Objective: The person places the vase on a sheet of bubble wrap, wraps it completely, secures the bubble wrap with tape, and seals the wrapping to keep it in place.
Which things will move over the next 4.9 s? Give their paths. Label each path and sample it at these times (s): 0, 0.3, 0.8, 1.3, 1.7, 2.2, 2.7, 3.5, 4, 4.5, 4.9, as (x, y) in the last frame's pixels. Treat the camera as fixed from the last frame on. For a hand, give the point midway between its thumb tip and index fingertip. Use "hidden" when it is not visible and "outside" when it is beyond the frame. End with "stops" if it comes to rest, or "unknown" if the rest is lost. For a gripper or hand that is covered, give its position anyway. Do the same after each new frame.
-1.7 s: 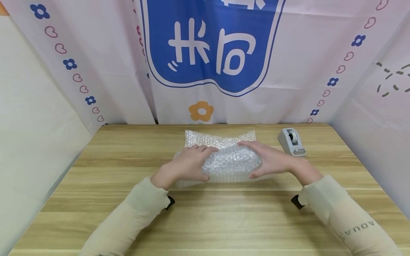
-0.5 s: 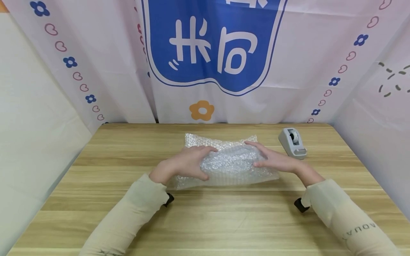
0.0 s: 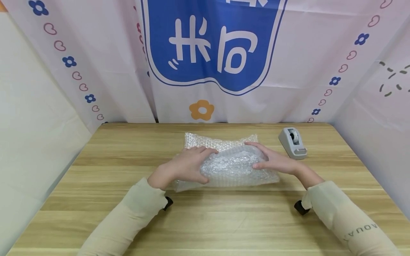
left hand: (208, 166) (208, 164) (207, 162) (207, 161) (208, 165) (212, 170) (211, 174) (211, 168) (212, 169) (213, 174) (213, 171)
right hand: (243, 152) (243, 152) (245, 148) (244, 156) (243, 159) (239, 158) (237, 163) (235, 155) (236, 158) (238, 164) (236, 161)

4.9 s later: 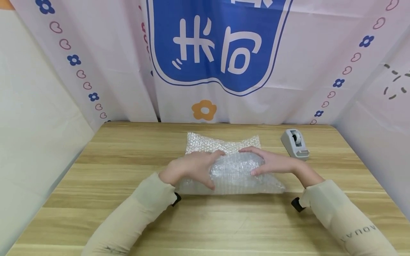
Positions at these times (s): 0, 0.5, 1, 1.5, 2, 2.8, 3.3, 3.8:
bubble-wrapped vase: (233, 171) (232, 168) (231, 166) (231, 165) (229, 162) (228, 160) stops
left hand: (215, 171) (214, 166) (214, 164) (213, 161) stops
right hand: (238, 161) (241, 152) (238, 162) (238, 159) (237, 156) (238, 149) (238, 147) (236, 154)

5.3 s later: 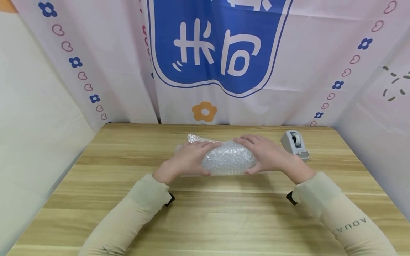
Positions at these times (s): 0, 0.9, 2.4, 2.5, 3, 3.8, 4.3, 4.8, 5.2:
bubble-wrapped vase: (227, 157) (226, 164) stops
right hand: (234, 156) (232, 161) (234, 166) (233, 165) (234, 167) (233, 162) (233, 161) (237, 162) (236, 163)

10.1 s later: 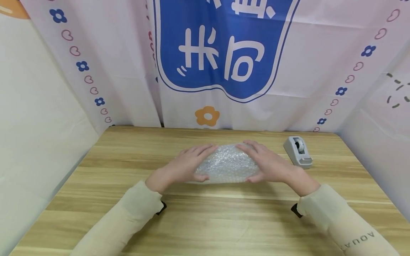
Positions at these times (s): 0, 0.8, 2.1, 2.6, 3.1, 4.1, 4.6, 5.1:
left hand: (208, 163) (202, 167) (200, 166) (200, 164) stops

